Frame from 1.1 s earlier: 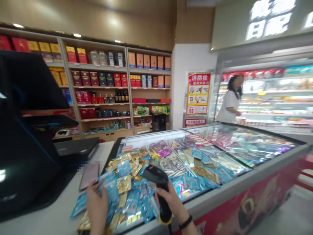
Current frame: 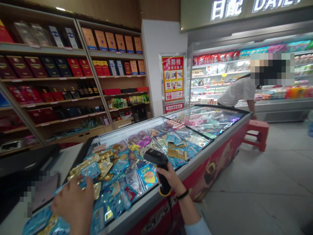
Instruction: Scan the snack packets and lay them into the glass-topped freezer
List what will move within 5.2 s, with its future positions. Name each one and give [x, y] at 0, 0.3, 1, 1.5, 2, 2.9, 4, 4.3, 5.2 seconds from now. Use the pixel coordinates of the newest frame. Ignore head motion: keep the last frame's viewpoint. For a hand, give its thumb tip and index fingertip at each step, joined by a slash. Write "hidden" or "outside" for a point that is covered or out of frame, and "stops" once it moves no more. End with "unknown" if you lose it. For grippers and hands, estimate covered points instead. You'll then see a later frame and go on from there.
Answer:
black and yellow barcode scanner: [160, 166] [185, 158] [205, 144] [197, 141] [197, 141] [191, 143] [190, 145] [191, 143] [179, 139]
small blue snack packet: [171, 138] [171, 138] [171, 138] [171, 138] [170, 139] [159, 129] [157, 127] stops
left hand: [86, 178]/[82, 177] [142, 149]/[141, 149] [163, 142]/[164, 140] [168, 142]/[166, 140] [168, 143]/[166, 142] [156, 132]/[156, 134] [155, 132]/[154, 134] stops
right hand: [156, 169]/[158, 171] [182, 158]/[182, 160] [202, 143]/[202, 145] [196, 139]/[193, 141] [195, 140]/[194, 143] [188, 141]/[190, 145] [187, 144]/[189, 149] [188, 143]/[190, 148] [176, 139]/[177, 142]

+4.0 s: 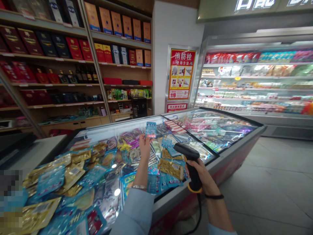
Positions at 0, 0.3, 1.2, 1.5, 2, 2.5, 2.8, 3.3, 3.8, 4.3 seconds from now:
black and yellow barcode scanner: [191, 162] [192, 160] [176, 151] [176, 150] [186, 155] [139, 161] [92, 172] [83, 172] [90, 169] [110, 157]
small blue snack packet: [151, 129] [151, 129] [149, 128] [149, 127] [141, 130] [39, 146] outside outside [19, 189] [20, 190]
left hand: [148, 135]/[147, 137] [147, 135]/[146, 136] [147, 134]/[144, 136] [146, 134]/[144, 136] [139, 133]/[138, 136] [40, 153]/[45, 155] outside outside [20, 200]/[23, 195] [31, 181]/[34, 175]
right hand: [186, 160]/[188, 167] [187, 158]/[189, 166] [172, 150]/[173, 154] [172, 149]/[172, 152] [181, 152]/[181, 155] [133, 160]/[135, 162] [85, 172]/[92, 174] [78, 171]/[81, 173] [85, 168]/[88, 170] [106, 154]/[109, 161]

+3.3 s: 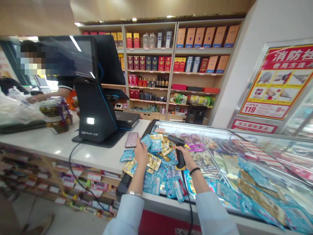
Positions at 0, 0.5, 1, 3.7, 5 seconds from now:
black and yellow barcode scanner: [179, 149] [180, 149] [204, 148] [286, 173] [253, 162]
small blue snack packet: [146, 141] [148, 142] [153, 143] stops
long gold snack packet: [259, 199] [259, 199] [259, 199] [229, 157] [213, 138]
left hand: [143, 143]/[142, 139] [147, 147]/[146, 145] [158, 140]/[158, 138] [221, 153]/[217, 154] [206, 140]/[204, 140]
right hand: [177, 147]/[176, 149] [179, 147]/[178, 150] [202, 145]/[200, 150] [284, 170]/[276, 170] [248, 159]/[246, 159]

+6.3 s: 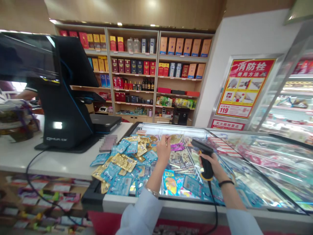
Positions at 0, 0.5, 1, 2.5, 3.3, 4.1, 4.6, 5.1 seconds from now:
black and yellow barcode scanner: [205, 156] [156, 154] [153, 153] [170, 151] [253, 168] [255, 174] [258, 174] [236, 166]
long gold snack packet: [167, 138] [125, 152] [128, 157] [128, 163] stops
long gold snack packet: [216, 171] [216, 171] [216, 171] [216, 171] [216, 171] [223, 174] [220, 170] [193, 145]
left hand: [168, 138]/[168, 139] [119, 150]/[119, 150] [116, 157]/[116, 155] [124, 153]/[125, 153] [205, 156]/[205, 158] [213, 172]/[211, 161] [215, 168]/[210, 158] [192, 148]/[193, 144]
right hand: [200, 154]/[199, 156] [152, 151]/[153, 153] [150, 150]/[151, 151] [169, 148]/[168, 148] [251, 164]/[245, 165] [252, 169]/[249, 171] [257, 170]/[252, 170] [234, 161]/[231, 163]

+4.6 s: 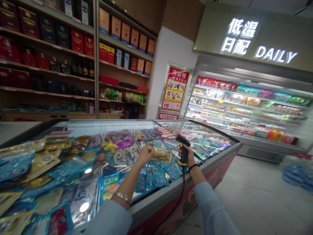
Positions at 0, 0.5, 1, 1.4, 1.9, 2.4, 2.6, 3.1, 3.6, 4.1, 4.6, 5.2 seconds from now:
black and yellow barcode scanner: [184, 148] [171, 146] [172, 149] [175, 147] [176, 146] [166, 139] [159, 135] [162, 137] [163, 132] [92, 140] [73, 164] [82, 163]
long gold snack packet: [161, 155] [136, 136] [134, 136] [133, 129] [131, 128] [132, 125] [130, 126] [128, 128] [98, 126] outside outside outside
left hand: [157, 155]/[154, 146] [136, 140]/[136, 136] [133, 136]/[134, 132] [130, 131]/[129, 125] [129, 132]/[126, 130] [128, 131]/[123, 130] [126, 131]/[123, 131] [122, 133]/[124, 132] [90, 134]/[94, 133] outside outside outside
right hand: [183, 145]/[181, 146] [170, 143]/[168, 145] [171, 145]/[169, 148] [174, 143]/[171, 145] [175, 144]/[172, 145] [164, 138]/[162, 138] [157, 135]/[156, 135] [160, 135]/[158, 136] [159, 129]/[157, 130] [88, 138]/[86, 140] [68, 163]/[67, 166] [81, 159]/[77, 164]

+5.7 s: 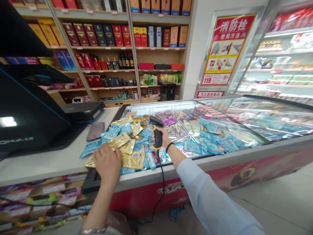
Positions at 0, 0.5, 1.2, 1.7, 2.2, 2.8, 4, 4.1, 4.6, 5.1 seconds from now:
black and yellow barcode scanner: [157, 129] [155, 129] [177, 117] [231, 122] [233, 129] [232, 129] [218, 122] [218, 122] [216, 124] [216, 125]
small blue snack packet: hidden hidden hidden [201, 147] [201, 147] [206, 135] [186, 110] [186, 110] [184, 109] [183, 109]
left hand: [117, 148]/[108, 144] [111, 147]/[106, 142] [126, 135]/[119, 134] [195, 120]/[188, 122] [196, 129]/[194, 131] [205, 135]/[198, 134] [179, 115]/[178, 115] [179, 115]/[178, 115] [178, 114]/[176, 113] [177, 115]/[175, 114]
right hand: [157, 127]/[155, 132] [153, 127]/[152, 131] [176, 114]/[173, 117] [230, 120]/[225, 122] [234, 126]/[229, 128] [232, 126]/[228, 128] [219, 120]/[214, 122] [219, 120]/[214, 122] [218, 121]/[212, 123] [217, 121]/[212, 124]

